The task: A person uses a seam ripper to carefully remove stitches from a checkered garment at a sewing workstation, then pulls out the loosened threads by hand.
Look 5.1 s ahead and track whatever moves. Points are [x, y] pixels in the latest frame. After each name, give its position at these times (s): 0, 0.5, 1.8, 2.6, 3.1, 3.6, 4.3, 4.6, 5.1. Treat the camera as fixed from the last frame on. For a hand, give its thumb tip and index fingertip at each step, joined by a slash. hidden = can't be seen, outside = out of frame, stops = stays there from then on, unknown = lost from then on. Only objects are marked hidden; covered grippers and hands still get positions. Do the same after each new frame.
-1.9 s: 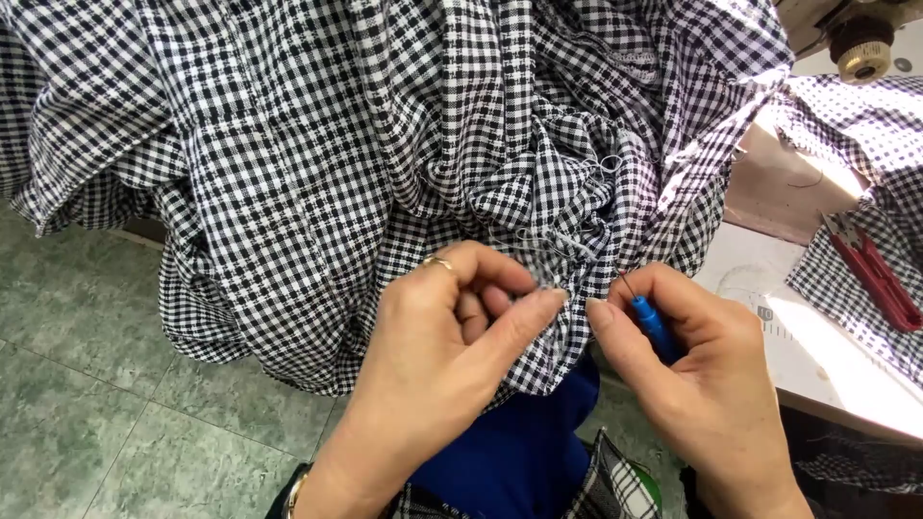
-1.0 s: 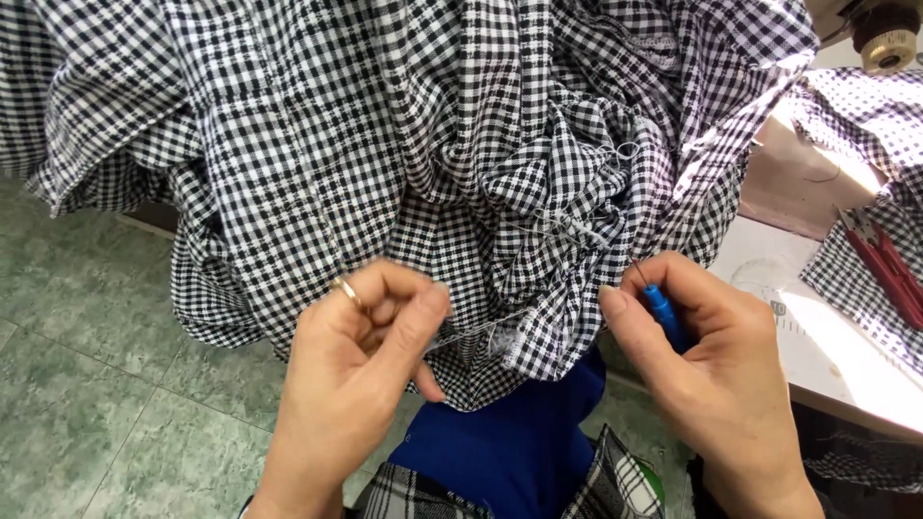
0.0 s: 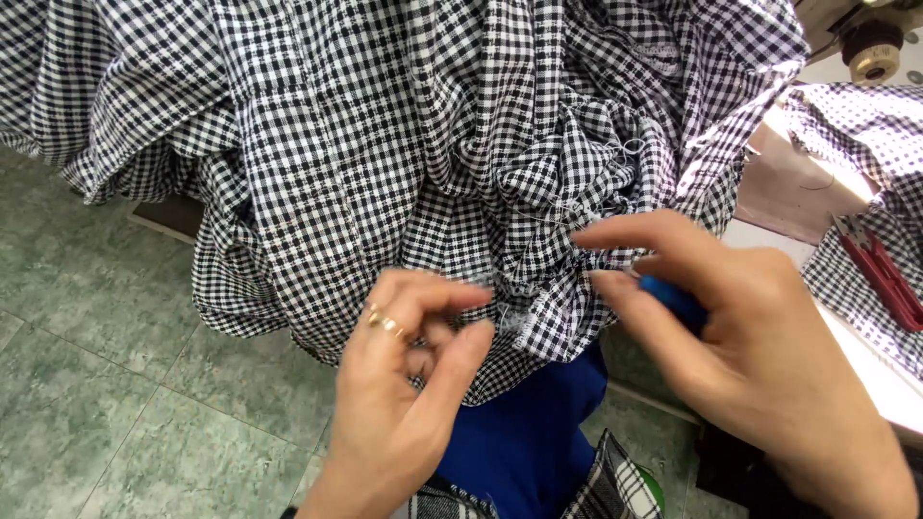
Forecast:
blue seam ripper: [669, 297] [625, 296] [750, 258] [714, 289] [720, 321] [726, 352] [726, 361] stops
black-and-white checkered garment: [436, 176] [437, 176] [456, 170] [463, 168] [461, 162] [467, 155] stops
left hand: [483, 328]/[489, 310] [512, 289]/[519, 294] [609, 333]/[596, 290] [606, 323]/[593, 298] [631, 296]/[621, 291] [623, 290]/[627, 280] [604, 275]/[633, 279] [592, 270]/[629, 286] [597, 271]/[621, 304]
right hand: [600, 289]/[581, 250] [571, 312]/[573, 302] [683, 248]/[682, 253] [651, 299]/[658, 310] [719, 313]/[685, 274] [669, 312]/[648, 270] [696, 319]/[665, 279] [668, 325]/[646, 281] [659, 323]/[641, 282]

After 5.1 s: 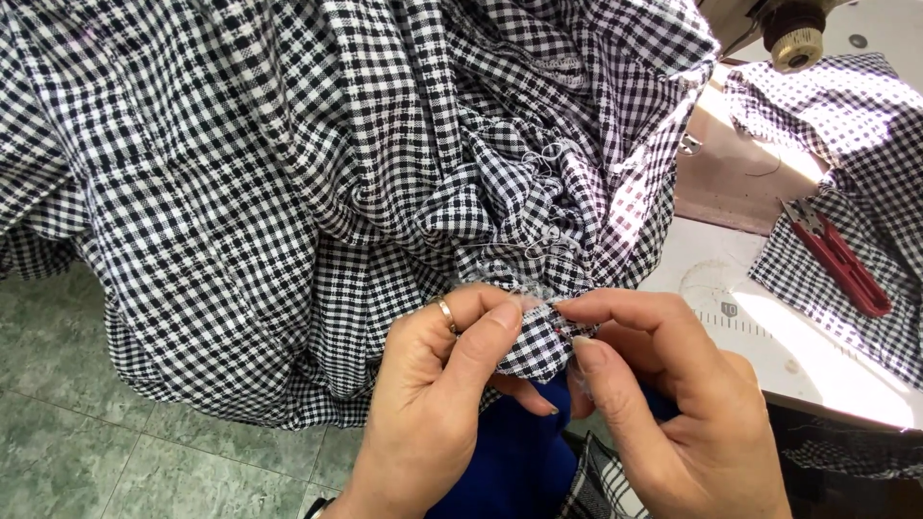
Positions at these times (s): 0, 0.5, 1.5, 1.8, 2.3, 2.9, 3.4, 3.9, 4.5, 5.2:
blue seam ripper: [652, 396] [648, 391] [642, 391] [640, 391] [627, 393] [678, 350] [635, 352] [621, 346] [655, 369] [609, 362]
left hand: [512, 308]/[546, 338] [515, 312]/[545, 333] [524, 318]/[538, 336] [522, 319]/[537, 338] [534, 334]/[548, 323] [516, 345]/[526, 333] [503, 342]/[527, 329] [507, 308]/[510, 329] [514, 325]/[510, 323] [441, 290]/[462, 303]
right hand: [588, 354]/[566, 310] [582, 350]/[564, 310] [575, 351]/[564, 317] [576, 350]/[562, 318] [562, 342]/[544, 316] [606, 328]/[598, 295] [557, 346]/[557, 301] [564, 336]/[569, 320] [596, 335]/[566, 302] [547, 358]/[560, 335]

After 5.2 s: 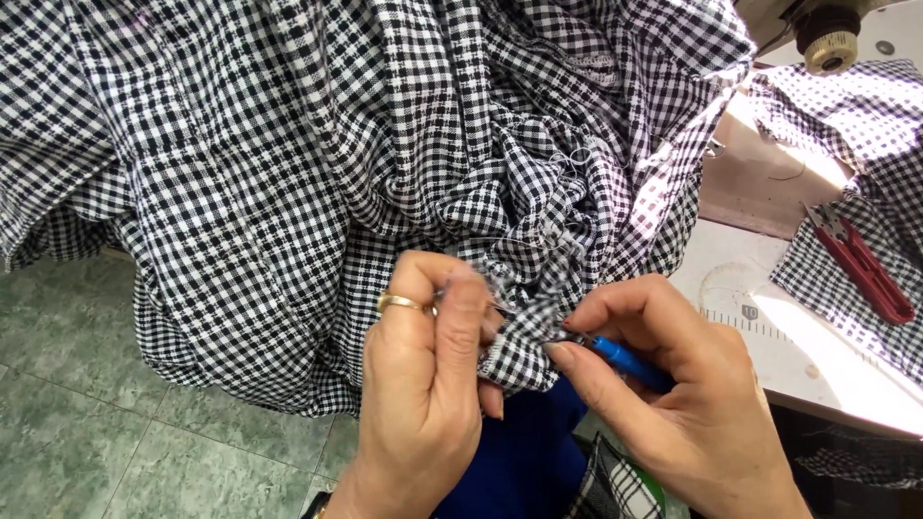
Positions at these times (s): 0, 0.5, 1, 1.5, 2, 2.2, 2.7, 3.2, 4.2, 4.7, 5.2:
blue seam ripper: [625, 360] [635, 354] [654, 354] [655, 352] [653, 349] [653, 350] [653, 389] [650, 391] [643, 392] [643, 391] [670, 362]
left hand: [464, 283]/[482, 297] [462, 283]/[478, 292] [346, 269]/[329, 243] [498, 323]/[503, 320] [505, 345]/[482, 336] [531, 365]/[514, 370] [509, 346]/[533, 317] [513, 345]/[533, 320] [515, 351]/[533, 322] [523, 352]/[541, 328] [543, 348]/[538, 341]
right hand: [563, 355]/[576, 332] [569, 350]/[585, 346] [583, 346]/[604, 349] [585, 341]/[606, 347] [583, 336]/[608, 344] [581, 337]/[606, 346] [585, 352]/[554, 308] [577, 355]/[552, 312] [573, 355]/[554, 318] [573, 354]/[556, 320] [694, 321]/[630, 319]

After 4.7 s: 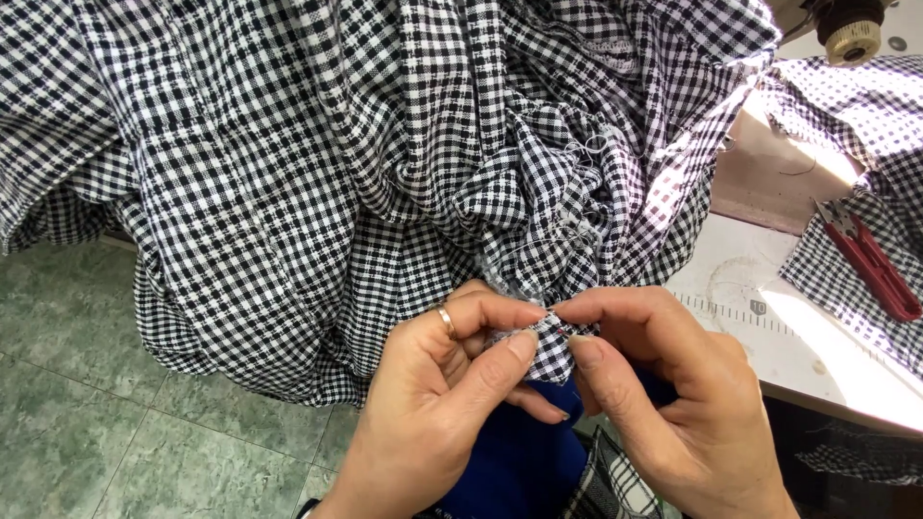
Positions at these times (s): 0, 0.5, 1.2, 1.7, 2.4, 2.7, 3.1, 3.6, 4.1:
blue seam ripper: [652, 386] [683, 357] [666, 365] [694, 333] [732, 406] [722, 402] [713, 397] [708, 396] [701, 392]
black-and-white checkered garment: [401, 187] [402, 186] [394, 181] [385, 177] [406, 176] [407, 178] stops
left hand: [531, 345]/[549, 321] [551, 341]/[545, 335] [548, 351]/[573, 307] [553, 340]/[558, 339] [600, 319]/[605, 313] [595, 312]/[605, 313] [589, 314]/[600, 315] stops
right hand: [581, 348]/[564, 313] [710, 316]/[641, 313] [587, 355]/[582, 289] [626, 313]/[634, 320] [668, 351]/[642, 318] [653, 346]/[638, 316] [645, 348]/[635, 316] [639, 347]/[634, 316] [634, 343]/[630, 317]

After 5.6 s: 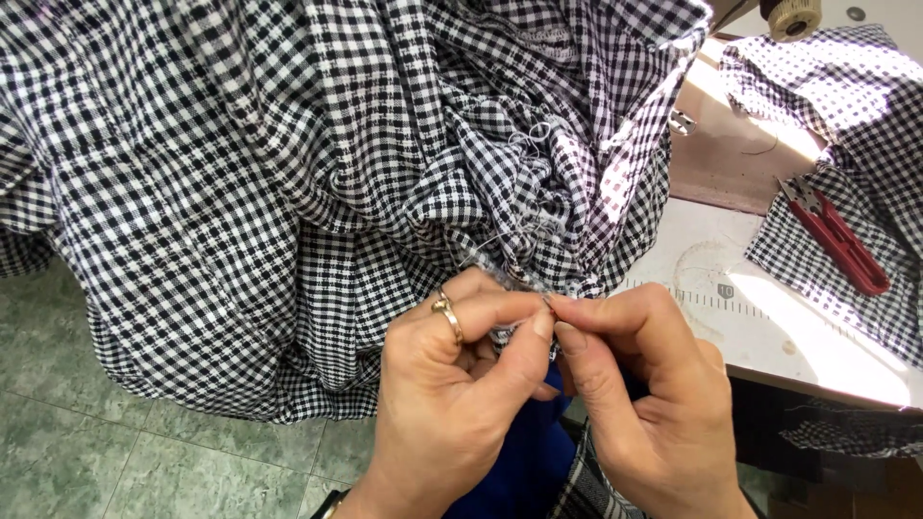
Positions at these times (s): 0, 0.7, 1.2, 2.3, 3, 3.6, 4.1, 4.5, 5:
blue seam ripper: [632, 378] [661, 388] [658, 386] [654, 390] [647, 388] [642, 367] [639, 350] [690, 321] [642, 346]
left hand: [549, 322]/[563, 312] [519, 319]/[549, 298] [518, 320]/[541, 300] [533, 336]/[541, 303] [536, 340]/[542, 315] [530, 342]/[538, 315] [537, 339]/[546, 317] [537, 343]/[542, 313] [541, 341]/[549, 319]
right hand: [567, 337]/[562, 314] [593, 337]/[574, 301] [591, 336]/[573, 299] [583, 339]/[566, 298] [584, 328]/[567, 310] [655, 292]/[619, 285] [571, 325]/[585, 310] [631, 295]/[642, 297] [572, 327]/[593, 323]

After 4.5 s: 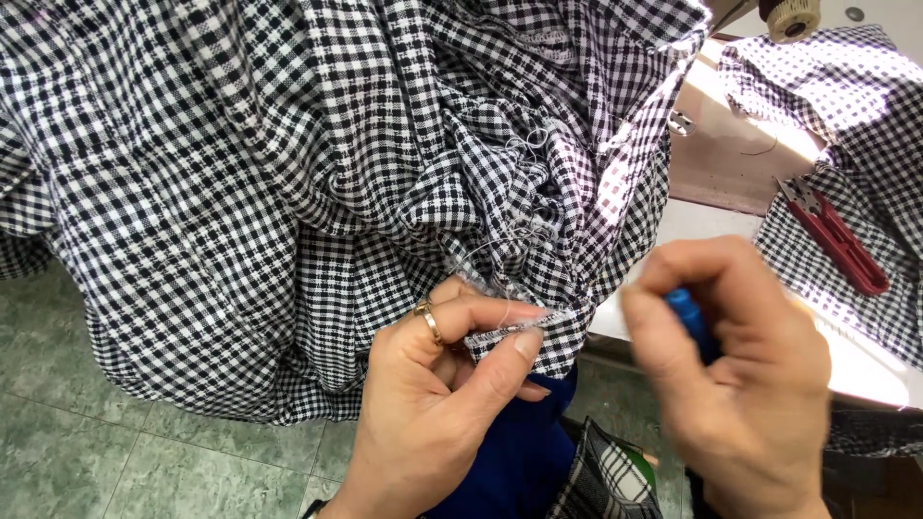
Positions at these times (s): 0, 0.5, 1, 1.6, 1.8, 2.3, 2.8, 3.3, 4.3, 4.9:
blue seam ripper: [691, 321] [643, 347] [714, 337] [681, 397] [672, 403] [668, 399] [667, 399] [663, 398] [652, 387] hidden
left hand: [538, 344]/[543, 314] [542, 342]/[550, 320] [540, 347]/[549, 317] [539, 344]/[544, 318] [539, 342]/[549, 316] [535, 343]/[549, 314] [534, 344]/[547, 315] [532, 343]/[546, 314] [552, 348]/[549, 330] [545, 349]/[540, 335]
right hand: [632, 296]/[643, 298] [573, 328]/[594, 324] [648, 305]/[670, 312] [618, 353]/[593, 312] [597, 358]/[583, 311] [598, 352]/[579, 309] [593, 351]/[576, 313] [590, 351]/[574, 313] [592, 330]/[559, 314] [684, 331]/[660, 304]

